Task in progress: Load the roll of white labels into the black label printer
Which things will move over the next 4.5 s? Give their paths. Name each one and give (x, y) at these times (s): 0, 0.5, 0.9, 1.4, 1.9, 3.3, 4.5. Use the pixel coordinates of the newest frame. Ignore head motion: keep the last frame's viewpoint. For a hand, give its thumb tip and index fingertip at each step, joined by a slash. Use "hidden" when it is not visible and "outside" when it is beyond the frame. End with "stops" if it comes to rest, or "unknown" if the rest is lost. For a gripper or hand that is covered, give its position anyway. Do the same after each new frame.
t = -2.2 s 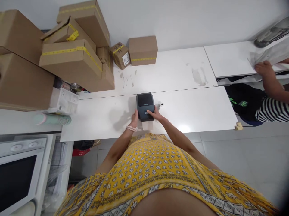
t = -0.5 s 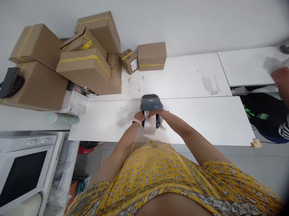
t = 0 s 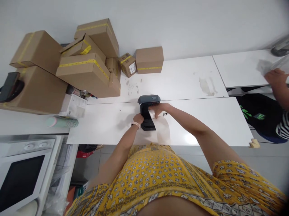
large white label roll: (153, 112) (152, 108) (162, 110) (164, 104) (161, 107) stops
small white label roll: (165, 113) (165, 113) (165, 113) (165, 113) (165, 113) (148, 119) (148, 118)
right hand: (157, 118)/(148, 112) (154, 113)/(147, 105) (165, 116)/(156, 104) (163, 108)/(164, 100) (168, 112)/(166, 105) (147, 118)/(147, 116) (146, 122)/(146, 113)

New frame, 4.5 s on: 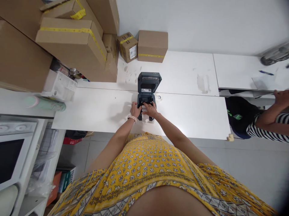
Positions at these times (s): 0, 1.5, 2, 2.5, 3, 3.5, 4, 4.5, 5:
left hand: (140, 106)/(137, 103) (142, 108)/(145, 105) (143, 108)/(146, 105) (138, 102)/(143, 101) (143, 67)/(146, 75) (145, 113)/(147, 108) (144, 117)/(145, 109) (148, 122)/(148, 124) (148, 125)/(146, 127)
right hand: (142, 112)/(143, 103) (145, 122)/(144, 115) (145, 123)/(144, 115) (143, 126)/(142, 120) (148, 124)/(148, 118) (153, 112)/(153, 105) (149, 116)/(149, 108) (149, 116)/(149, 108) (149, 117)/(147, 111)

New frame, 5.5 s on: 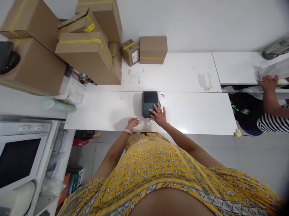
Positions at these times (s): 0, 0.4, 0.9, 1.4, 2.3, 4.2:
large white label roll: (162, 97) (162, 97) (162, 97) (162, 97) (162, 97) (170, 88)
small white label roll: (150, 105) (150, 105) (150, 105) (150, 105) (157, 111) hidden
left hand: (139, 117)/(138, 119) (143, 106)/(146, 107) (141, 99)/(139, 97) (145, 104)/(141, 104) (145, 105)/(143, 105) unknown
right hand: (151, 114)/(150, 110) (156, 112)/(157, 105) (162, 83)/(160, 78) (166, 82)/(163, 79) (156, 113)/(153, 109) (164, 94)/(168, 91)

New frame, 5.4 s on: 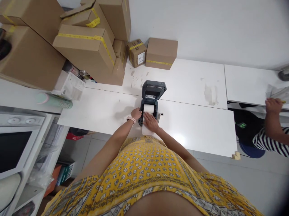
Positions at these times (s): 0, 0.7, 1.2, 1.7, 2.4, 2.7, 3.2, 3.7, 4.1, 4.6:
large white label roll: (149, 109) (156, 118) stops
left hand: (141, 112)/(141, 112) (141, 112)/(140, 111) (141, 112)/(140, 111) (141, 112)/(140, 111) (158, 77)/(156, 82) (152, 107)/(154, 106) (149, 115)/(150, 113) (149, 113)/(148, 105) (150, 114)/(148, 106) (144, 131)/(142, 131)
right hand: (144, 121)/(143, 113) (144, 129)/(141, 121) (144, 134)/(142, 123) (146, 135)/(143, 125) (147, 133)/(144, 127) (156, 134)/(153, 131) (160, 115)/(160, 109) (151, 111)/(152, 105) (151, 112)/(153, 104) (152, 115)/(155, 107)

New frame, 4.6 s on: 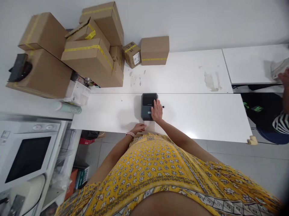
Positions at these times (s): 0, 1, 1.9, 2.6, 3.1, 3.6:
left hand: (147, 125)/(146, 126) (136, 119)/(135, 120) (141, 108)/(144, 109) (142, 109)/(143, 112) (140, 102)/(141, 106) (143, 106)/(140, 105)
right hand: (152, 108)/(154, 101) (149, 112)/(153, 98) (157, 109)/(159, 105) (149, 112)/(158, 104) (153, 103)/(157, 98) (159, 89)/(162, 85)

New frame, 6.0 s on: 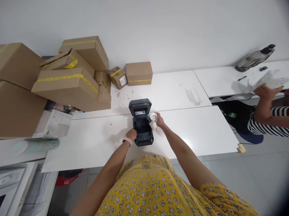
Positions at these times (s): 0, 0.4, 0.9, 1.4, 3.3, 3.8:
right hand: (153, 120)/(154, 113) (159, 125)/(157, 124) (158, 132)/(156, 134) (160, 146)/(156, 147) (143, 130)/(142, 125) (144, 129)/(143, 127)

